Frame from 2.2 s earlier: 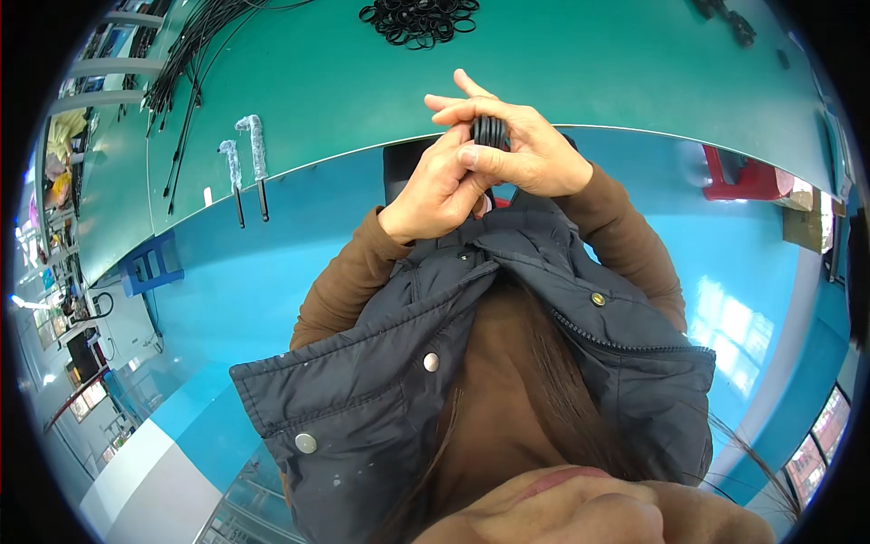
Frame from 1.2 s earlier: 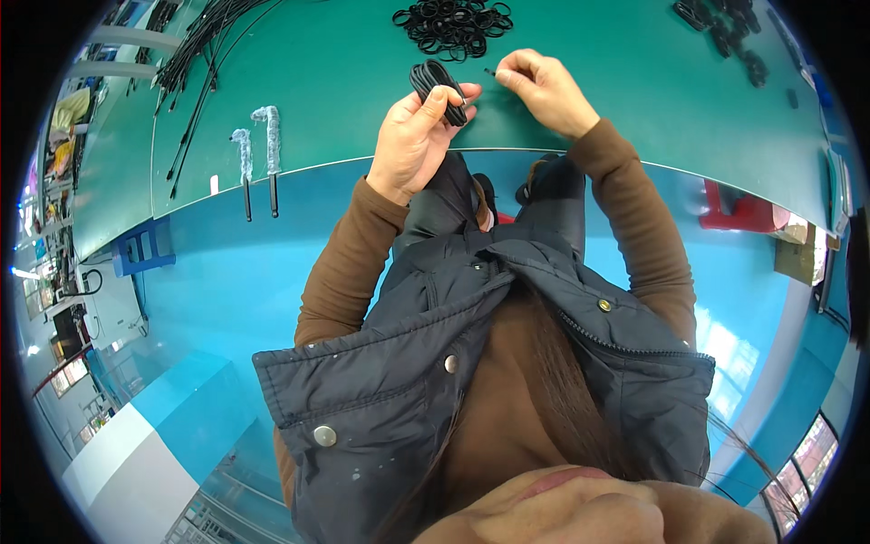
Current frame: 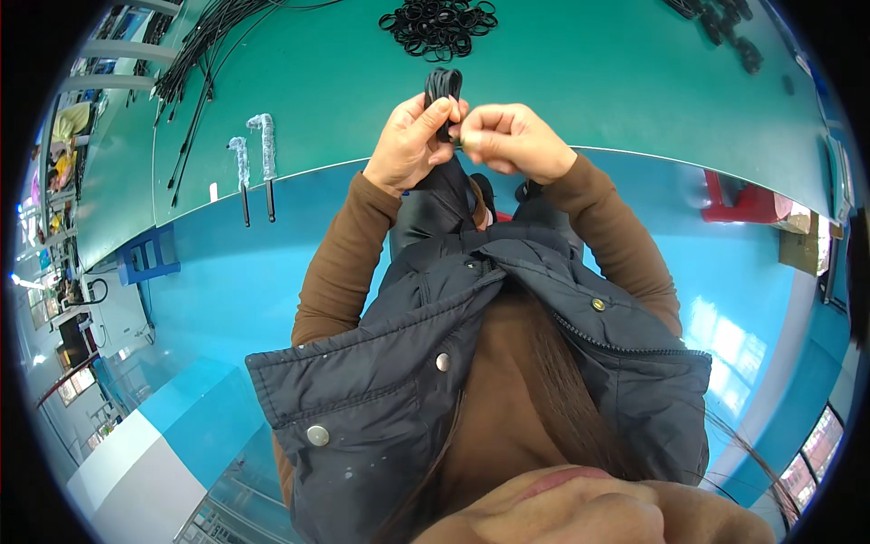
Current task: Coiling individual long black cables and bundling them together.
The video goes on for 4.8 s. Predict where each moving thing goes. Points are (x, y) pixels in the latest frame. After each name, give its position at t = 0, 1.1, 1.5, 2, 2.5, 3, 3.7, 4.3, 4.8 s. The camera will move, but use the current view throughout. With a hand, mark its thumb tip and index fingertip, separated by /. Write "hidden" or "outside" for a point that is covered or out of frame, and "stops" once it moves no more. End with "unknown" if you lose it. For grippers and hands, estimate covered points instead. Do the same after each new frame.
coiled black cable: (443, 98) (489, 126) (494, 122) (475, 110) (482, 114) (498, 130) (506, 123) (502, 127) (501, 134)
black rubber band: (455, 137) (484, 105) (505, 143) (480, 124) (482, 118) (498, 134) (505, 126) (502, 128) (502, 142)
left hand: (442, 100)/(454, 109) (491, 148)/(489, 157) (495, 147)/(500, 154) (487, 136)/(496, 144) (482, 127)/(498, 137) (491, 137)/(504, 139) (503, 154)/(502, 152) (499, 160)/(504, 154) (509, 169)/(515, 168)
right hand: (479, 133)/(466, 137) (515, 117)/(470, 84) (514, 151)/(492, 119) (497, 138)/(482, 125) (514, 97)/(496, 84) (512, 118)/(488, 112) (523, 109)/(495, 101) (518, 125)/(488, 110) (520, 124)/(487, 114)

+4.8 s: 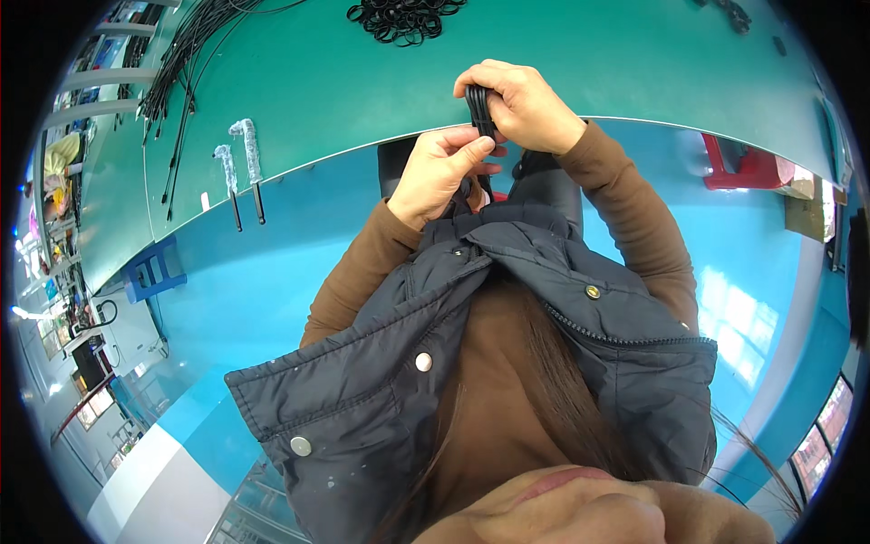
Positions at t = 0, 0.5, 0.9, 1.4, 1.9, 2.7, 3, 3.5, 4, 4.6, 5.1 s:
coiled black cable: (480, 112) (480, 111) (482, 114) (487, 123) (489, 113) (479, 116) (485, 112) (496, 117) (553, 64) outside outside
black rubber band: (481, 120) (480, 117) (483, 121) (488, 129) (488, 119) (479, 113) (484, 111) (496, 115) (554, 63) hidden hidden
left hand: (491, 147)/(498, 145) (480, 135)/(488, 141) (487, 147)/(494, 148) (490, 155)/(492, 161) (486, 139)/(490, 143) (480, 145)/(479, 150) (485, 145)/(476, 151) (492, 151)/(485, 149) (490, 114)/(494, 102) (386, 89)/(386, 78) outside
right hand: (499, 99)/(463, 92) (504, 98)/(470, 88) (502, 100)/(469, 95) (505, 105)/(472, 102) (507, 110)/(488, 106) (493, 109)/(490, 107) (492, 100)/(478, 90) (499, 99)/(484, 87) (566, 50)/(560, 46) outside outside

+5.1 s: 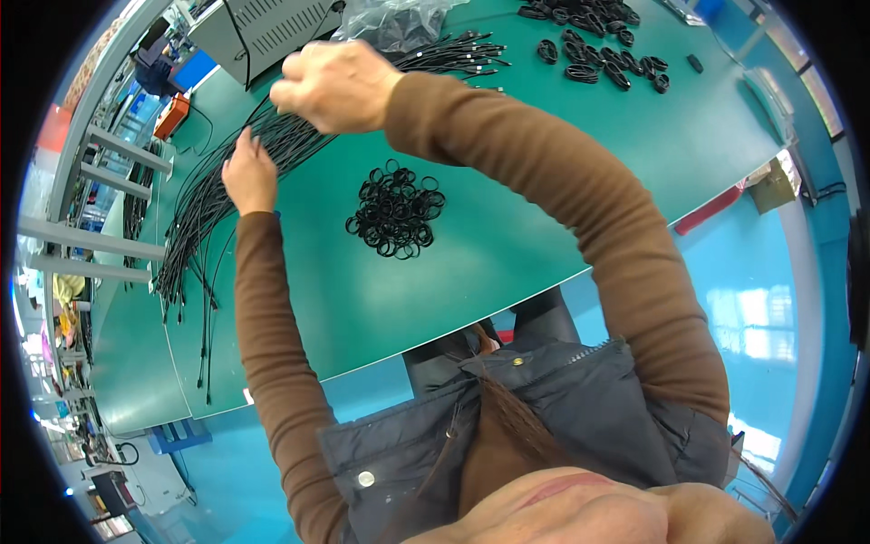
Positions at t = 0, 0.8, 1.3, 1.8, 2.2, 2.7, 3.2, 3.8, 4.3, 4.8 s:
long black cable: (258, 109) (478, 103) (477, 249) (453, 301) (470, 305) (452, 335) (434, 335) (464, 342) (484, 345) (430, 314)
left hand: (262, 146)/(244, 131) (164, 119)/(155, 139) (459, 263)/(443, 279) (441, 327)/(500, 346) (468, 339)/(516, 339) (427, 299)/(441, 266) (415, 321)/(469, 288) (456, 332)/(514, 321) (485, 330)/(513, 307) (419, 304)/(439, 268)
right hand: (300, 98)/(298, 93) (697, 178)/(697, 170) (519, 254)/(512, 228) (485, 275)/(478, 273) (493, 265)/(484, 264) (523, 346)/(515, 347) (504, 313)/(497, 319) (493, 299)/(492, 304) (507, 305)/(508, 302) (521, 350)/(515, 346)

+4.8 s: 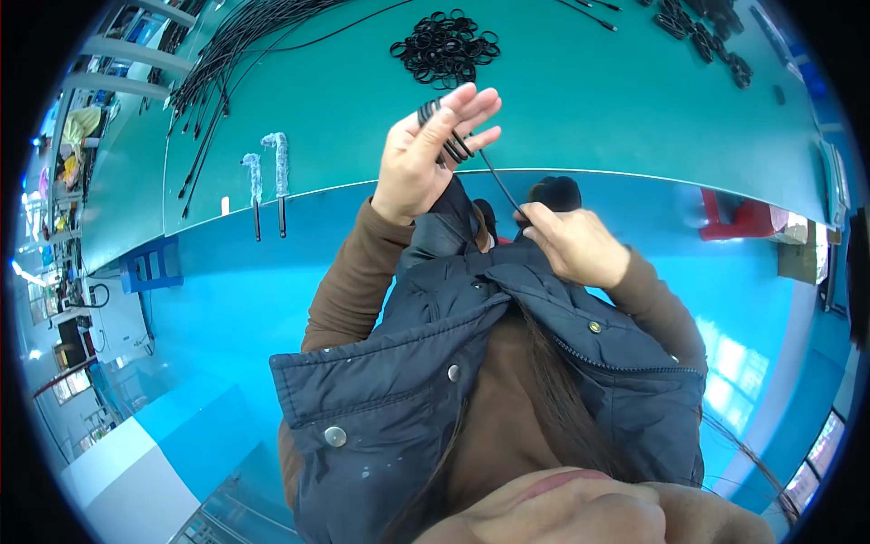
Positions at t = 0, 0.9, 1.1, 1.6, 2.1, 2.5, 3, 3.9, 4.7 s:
long black cable: (446, 133) (451, 142) (451, 134) (488, 147) (504, 153) (524, 139) (507, 151) (478, 143) (462, 59)
left hand: (440, 107)/(472, 89) (445, 108)/(483, 95) (455, 119)/(479, 98) (496, 153)/(519, 159) (515, 183)/(526, 192) (501, 158)/(511, 146) (507, 193)/(514, 182) (488, 179)/(494, 182) (485, 77)/(488, 74)
right hand: (528, 216)/(522, 210) (527, 214)/(522, 197) (533, 209)/(523, 190) (507, 130)/(475, 115) (483, 167)/(458, 158) (499, 135)/(478, 124) (488, 159)/(462, 130) (466, 148)/(439, 131) (500, 80)/(495, 84)

